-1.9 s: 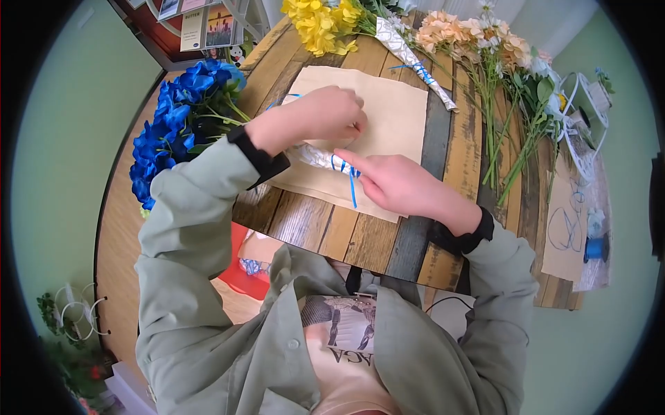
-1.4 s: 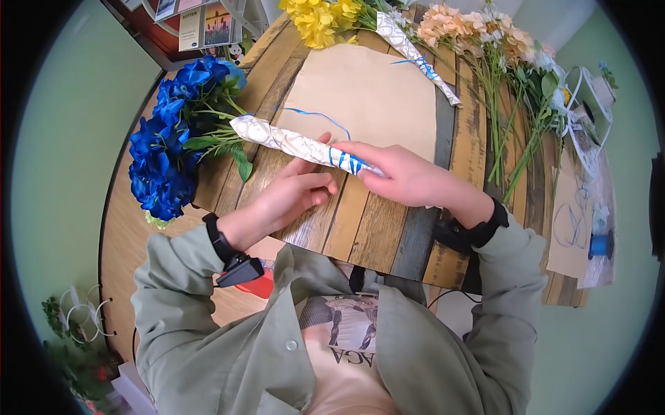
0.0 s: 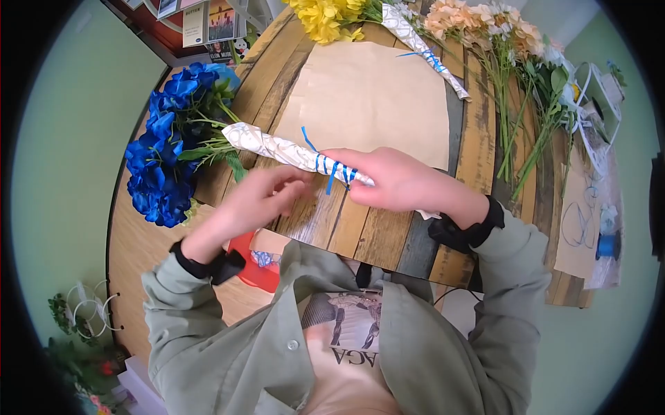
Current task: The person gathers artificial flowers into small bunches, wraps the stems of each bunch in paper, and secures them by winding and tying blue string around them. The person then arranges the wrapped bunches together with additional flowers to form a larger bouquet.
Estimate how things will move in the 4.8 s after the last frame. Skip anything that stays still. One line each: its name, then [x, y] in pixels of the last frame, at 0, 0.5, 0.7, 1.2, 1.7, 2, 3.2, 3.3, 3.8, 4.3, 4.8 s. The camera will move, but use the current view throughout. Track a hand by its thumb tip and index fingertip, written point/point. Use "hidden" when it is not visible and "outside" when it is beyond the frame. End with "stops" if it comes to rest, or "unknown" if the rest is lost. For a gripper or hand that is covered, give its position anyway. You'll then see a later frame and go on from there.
blue flower bouquet wrapped in white paper: [235, 136] [235, 134] [235, 133] [178, 111] [234, 133] [230, 135] [232, 141] [234, 140] [232, 144] [239, 143] [248, 134]
blue ribbon: [332, 169] [332, 164] [334, 161] [340, 171] [337, 164] [336, 169] [336, 175] [335, 175] [330, 192] [336, 184] [375, 169]
left hand: [300, 185]/[311, 181] [306, 218]/[304, 208] [281, 236]/[288, 221] [407, 122]/[402, 134] [327, 201]/[338, 186] [347, 189]/[354, 178] [334, 201]/[325, 201] [335, 216]/[343, 192] [335, 221]/[330, 229] [346, 226]/[340, 221] [370, 182]/[371, 174]
right hand: [358, 186]/[326, 155] [364, 179]/[335, 151] [361, 178]/[342, 151] [363, 193]/[350, 161] [356, 177]/[347, 159] [355, 185]/[344, 177] [354, 188]/[349, 173] [352, 188]/[345, 176] [353, 173]/[348, 190] [362, 172]/[370, 176] [388, 162]/[397, 165]

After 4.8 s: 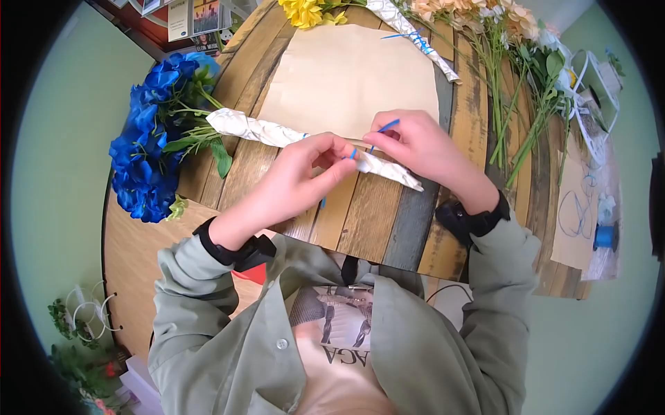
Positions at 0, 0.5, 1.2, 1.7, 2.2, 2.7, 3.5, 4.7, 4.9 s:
blue flower bouquet wrapped in white paper: [221, 122] [230, 116] [230, 119] [232, 119] [230, 121] [221, 118] [232, 122] [239, 120] [238, 120]
blue ribbon: [355, 154] [354, 154] [351, 146] [362, 159] [362, 184] [319, 136] [321, 150] [351, 143] [347, 141]
left hand: [349, 167]/[351, 159] [355, 164]/[356, 153] [361, 155]/[359, 148] [352, 160]/[348, 151] [349, 168]/[357, 158] [341, 174]/[348, 162] [360, 189]/[356, 182] [351, 150]/[346, 147] [348, 146]/[345, 143]
right hand: [369, 146]/[380, 150] [371, 167]/[375, 162] [372, 155]/[371, 144] [378, 141]/[363, 131] [369, 157]/[362, 154] [383, 154]/[396, 146] [358, 148]/[369, 164] [365, 150]/[356, 140] [366, 145]/[365, 144]

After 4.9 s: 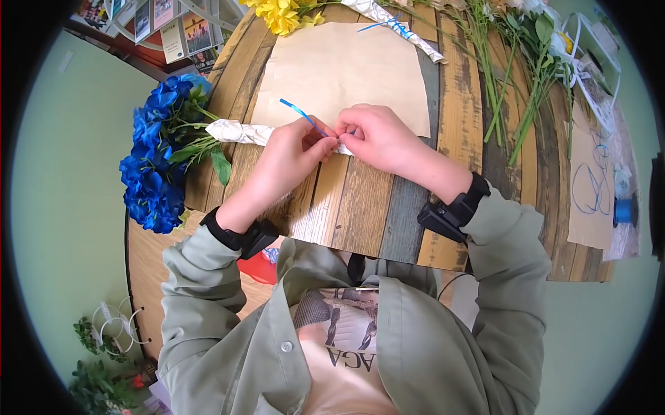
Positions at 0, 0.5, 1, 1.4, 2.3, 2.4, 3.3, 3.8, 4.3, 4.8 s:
blue ribbon: [327, 136] [335, 137] [332, 142] [329, 147] [324, 143] [329, 149] [329, 155] [328, 155] [330, 153] [333, 151]
left hand: [329, 141]/[327, 139] [331, 140]/[324, 129] [330, 149]/[348, 133] [317, 141]/[315, 116] [323, 158]/[320, 154] [323, 157]/[319, 152] [322, 170]/[315, 167] [327, 164]/[317, 159] [320, 162]/[316, 155] [328, 160]/[318, 155]
right hand: [346, 137]/[346, 137] [339, 144]/[343, 141] [346, 142]/[340, 137] [338, 147]/[335, 144] [335, 150]/[331, 151] [337, 152]/[333, 152] [337, 149]/[336, 148] [336, 156]/[336, 156] [341, 154]/[334, 145] [338, 158]/[336, 152]

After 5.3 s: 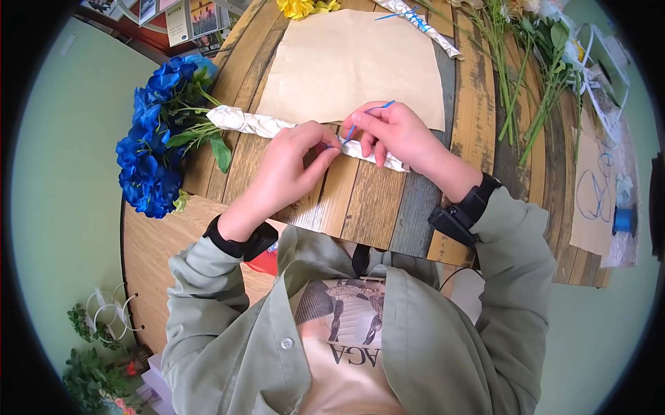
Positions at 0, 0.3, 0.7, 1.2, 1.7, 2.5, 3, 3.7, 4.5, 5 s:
blue ribbon: [344, 141] [345, 140] [348, 140] [358, 124] [351, 132] [345, 126] [349, 110] [347, 143] [341, 135] [342, 145]
left hand: [332, 151]/[330, 144] [329, 160]/[335, 153] [336, 164]/[339, 157] [351, 136]/[346, 129] [350, 135]/[344, 130] [347, 136]/[342, 125] [346, 134]/[351, 125] [338, 140]/[341, 103] [338, 142]/[334, 135] [330, 159]/[326, 155]
right hand: [352, 113]/[351, 130] [352, 99]/[365, 128] [352, 89]/[374, 114] [361, 92]/[375, 121] [348, 110]/[354, 127] [358, 136]/[359, 133] [353, 136]/[355, 132] [353, 139]/[354, 137] [346, 140]/[344, 139] [357, 138]/[355, 133]

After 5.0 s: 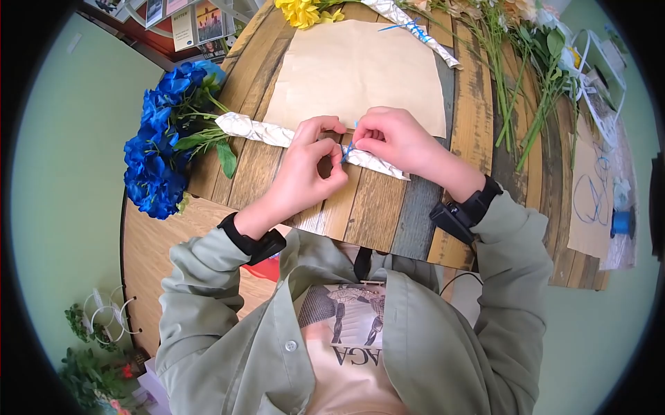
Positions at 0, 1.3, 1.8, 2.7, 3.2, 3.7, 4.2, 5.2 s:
blue flower bouquet wrapped in white paper: [230, 124] [176, 117] [155, 98] outside outside stops
blue ribbon: [347, 151] [312, 143] [258, 89] outside outside stops
white daisy stems: [497, 56] [497, 56] [497, 56] [497, 56] [485, 25] outside outside outside
left hand: [336, 165]/[331, 160] [305, 178]/[294, 147] [222, 192]/[217, 182] [261, 176]/[260, 161] [266, 211]/[265, 197] [333, 79]/[344, 66] [473, 39]/[480, 44] [450, 39]/[458, 42]
right hand: [361, 145]/[359, 140] [347, 168]/[344, 135] [288, 109]/[306, 98] [411, 39]/[426, 45] [483, 49]/[485, 47] [508, 19]/[510, 20] outside/[478, 2] [478, 14]/[470, 17]

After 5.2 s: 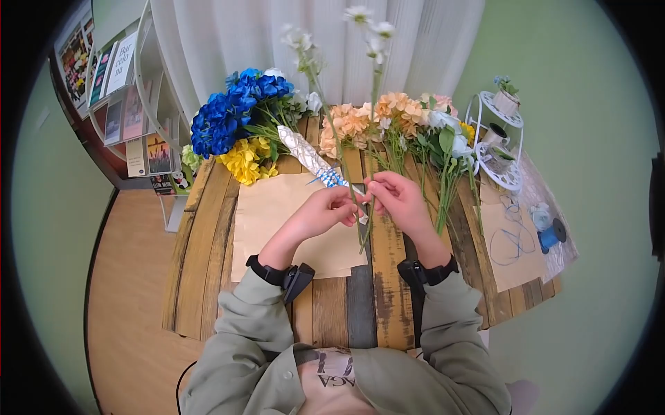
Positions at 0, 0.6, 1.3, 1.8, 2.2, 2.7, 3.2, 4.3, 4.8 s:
white daisy stems: [351, 130] [315, 135] [291, 135] [286, 140] [299, 133] [309, 123] [300, 118] [341, 95] [293, 118]
left hand: [354, 207]/[361, 204] [337, 184]/[340, 181] [314, 168]/[322, 181] [318, 164]/[325, 176] [335, 188]/[326, 184] [333, 191]/[325, 187] [325, 176]/[332, 175] [285, 153]/[278, 141] [267, 153]/[257, 146]
right hand: [371, 184]/[367, 183] [339, 204]/[335, 203] [337, 209]/[326, 225] [344, 206]/[342, 217] [342, 210]/[338, 217] [342, 210]/[334, 218] [337, 208]/[329, 216] [373, 178]/[370, 193] [355, 196]/[358, 209]

